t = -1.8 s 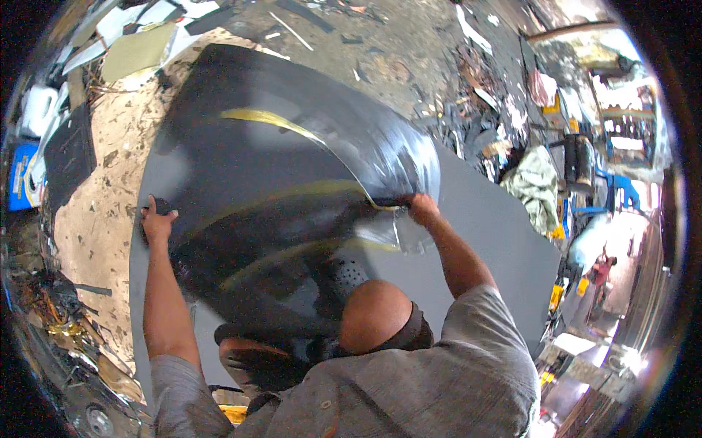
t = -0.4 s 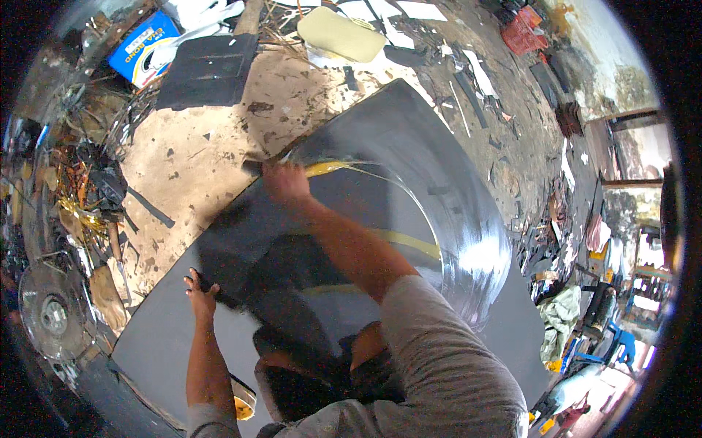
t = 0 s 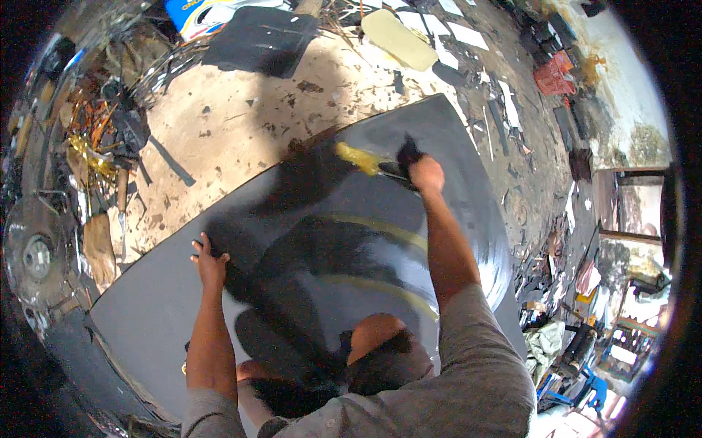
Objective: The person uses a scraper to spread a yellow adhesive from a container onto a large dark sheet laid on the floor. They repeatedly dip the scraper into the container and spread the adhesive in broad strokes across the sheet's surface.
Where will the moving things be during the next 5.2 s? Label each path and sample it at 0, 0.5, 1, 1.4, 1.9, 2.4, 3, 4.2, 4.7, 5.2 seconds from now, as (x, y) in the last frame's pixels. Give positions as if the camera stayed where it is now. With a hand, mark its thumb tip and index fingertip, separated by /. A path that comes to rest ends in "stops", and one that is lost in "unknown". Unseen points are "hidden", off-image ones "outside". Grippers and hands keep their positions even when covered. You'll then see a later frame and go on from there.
black scraper: (404, 166) (263, 177) (288, 161) (428, 208) (427, 340) (420, 229) (271, 206) (416, 337) (346, 231) (221, 196)
left hand: (225, 259)/(202, 233) (227, 254)/(204, 227) (229, 252)/(204, 226) (220, 248)/(197, 223) (178, 280)/(171, 266) (187, 300)/(162, 288) (192, 302)/(163, 293) (149, 345)/(125, 334) (178, 337)/(145, 317) (182, 341)/(149, 321)
right hand: (414, 162)/(419, 166) (284, 194)/(286, 186) (288, 193)/(281, 195) (447, 215)/(429, 207) (431, 347)/(431, 341) (422, 236)/(428, 233) (282, 212)/(279, 210) (413, 344)/(419, 341) (347, 238)/(361, 235) (227, 197)/(235, 195)

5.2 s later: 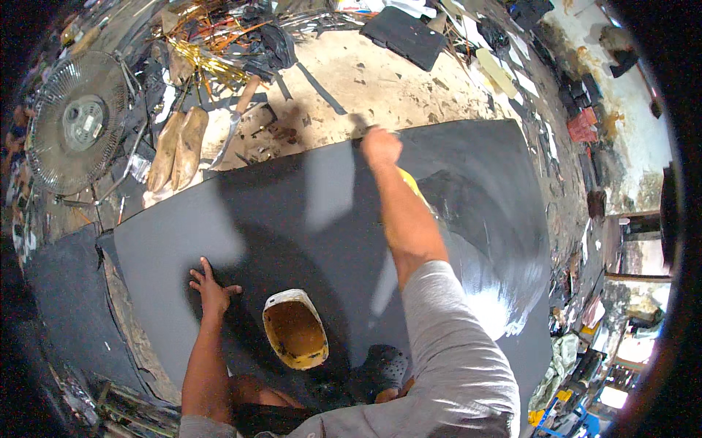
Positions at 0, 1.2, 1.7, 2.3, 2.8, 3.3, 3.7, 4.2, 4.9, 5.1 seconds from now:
black scraper: (363, 136) (340, 147) (429, 188) (228, 184) (228, 172) (241, 189) (195, 180) (154, 207) (129, 209) (116, 238)
left hand: (237, 293)/(199, 259) (243, 292)/(206, 258) (248, 290)/(208, 258) (238, 286)/(208, 253) (180, 334)/(163, 337) (181, 334)/(164, 338) unknown
right hand: (373, 137)/(376, 140) (349, 149)/(354, 152) (428, 178)/(440, 189) (246, 202)/(247, 199) (236, 182)/(243, 183) (246, 198)/(256, 193) (205, 182)/(205, 176) (162, 210)/(167, 210) (135, 217)/(141, 217) (126, 246)/(126, 237)

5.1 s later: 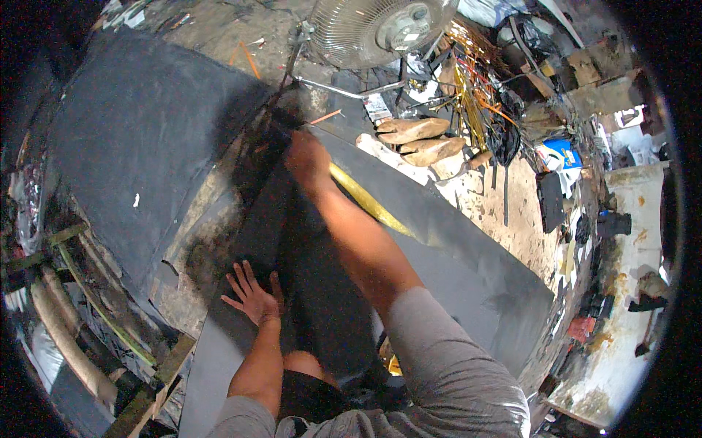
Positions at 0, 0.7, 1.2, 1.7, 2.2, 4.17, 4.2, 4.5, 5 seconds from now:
black scraper: (293, 129) (310, 138) (321, 157) (218, 287) (272, 214) (484, 313) (484, 316) (478, 352) (437, 414)
tub of yellow adhesive: (389, 359) (389, 359) (389, 359) (389, 359) (389, 359) (389, 359) (389, 359) (407, 340) (400, 333)
right hand: (299, 148)/(302, 139) (313, 160)/(313, 152) (325, 160)/(327, 149) (241, 281)/(239, 274) (277, 223)/(286, 216) (495, 319)/(484, 312) (496, 323)/(486, 316) (486, 360)/(481, 351) (437, 420)/(442, 412)

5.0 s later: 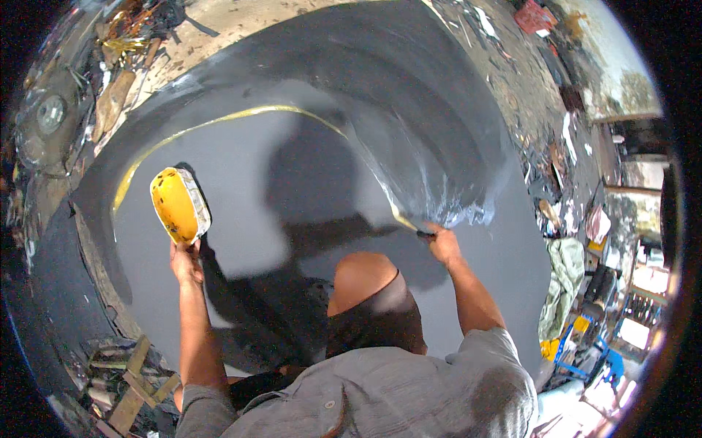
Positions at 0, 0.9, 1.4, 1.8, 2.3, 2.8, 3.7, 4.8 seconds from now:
black scraper: (422, 230) (288, 100) (125, 168) (127, 236) (282, 139) (407, 245) (139, 202) (200, 149)
tub of yellow adhesive: (180, 206) (250, 281) stops
left hand: (180, 238)/(177, 229) (182, 319)/(173, 328) (188, 318)/(178, 328) (188, 317)/(179, 327) (187, 319)/(177, 329) (179, 318)/(173, 328) (187, 352)/(193, 367) (112, 415)/(132, 434)
right hand: (431, 236)/(427, 222) (287, 103)/(299, 100) (130, 169)/(134, 163) (129, 237)/(129, 237) (294, 132)/(281, 136) (416, 252)/(408, 239) (143, 207)/(146, 196) (203, 152)/(204, 138)

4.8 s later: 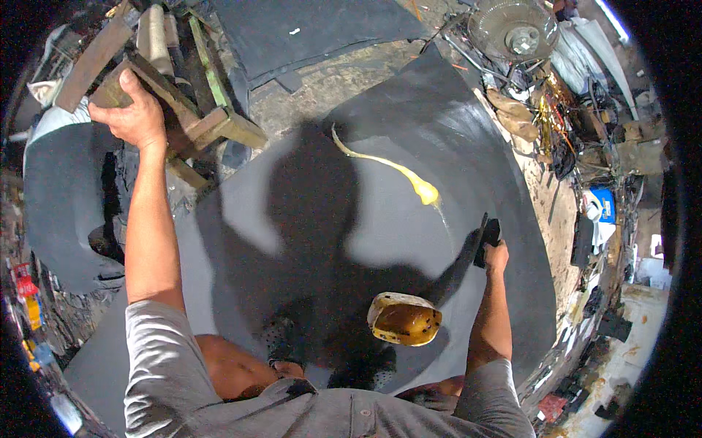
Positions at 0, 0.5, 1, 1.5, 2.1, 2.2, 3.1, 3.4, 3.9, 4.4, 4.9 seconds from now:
black scraper: (487, 239) (475, 227) (425, 170) (281, 118) (249, 172) (320, 148) (221, 196) (255, 196) (162, 245) (177, 242) (163, 272)
wooden rack with rolls: (170, 82) (139, 96) (123, 142) stops
left hand: (134, 70)/(94, 106) (72, 101)/(59, 118) (76, 187)/(63, 191) (184, 274)/(169, 270) (185, 273)/(169, 269) (186, 273)/(170, 268) (191, 271)/(174, 266) (191, 270)/(174, 266) (158, 316)/(147, 313) (164, 320)/(151, 314) (163, 320)/(149, 315)
right hand: (487, 245)/(495, 243) (476, 235)/(482, 233) (422, 176)/(434, 175) (298, 128)/(302, 127) (273, 189)/(264, 176) (328, 151)/(332, 146) (234, 207)/(236, 201) (261, 210)/(269, 202) (172, 252)/(175, 248) (185, 255)/(189, 250) (172, 278)/(165, 274)

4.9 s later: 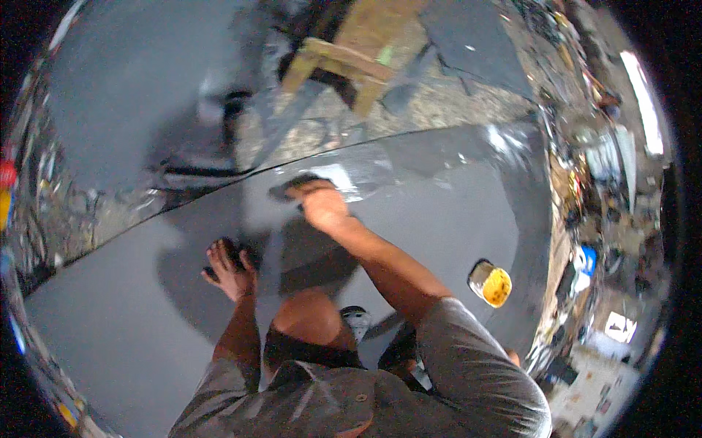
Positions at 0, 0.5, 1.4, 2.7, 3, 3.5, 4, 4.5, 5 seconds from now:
black scraper: (292, 191) (451, 168) (491, 302) (490, 163) (473, 197) (459, 337) (417, 378) (486, 283) (449, 173)
tub of yellow adhesive: (490, 284) (490, 284) (498, 287) (430, 309) (430, 309) (430, 309) (421, 301) (387, 318) (387, 318)
left hand: (240, 253)/(219, 242) (227, 250)/(207, 241) (463, 290)/(486, 259) (384, 245)/(388, 227) (386, 244)/(393, 226) (383, 233)/(398, 214) (384, 300)/(405, 265) (317, 271)/(328, 250) (320, 276)/(332, 261)
right hand: (308, 201)/(293, 194) (453, 180)/(446, 180) (497, 313)/(494, 302) (488, 173)/(486, 172) (483, 204)/(479, 198) (464, 349)/(463, 338) (414, 382)/(417, 382) (486, 286)/(483, 287) (452, 183)/(448, 184)

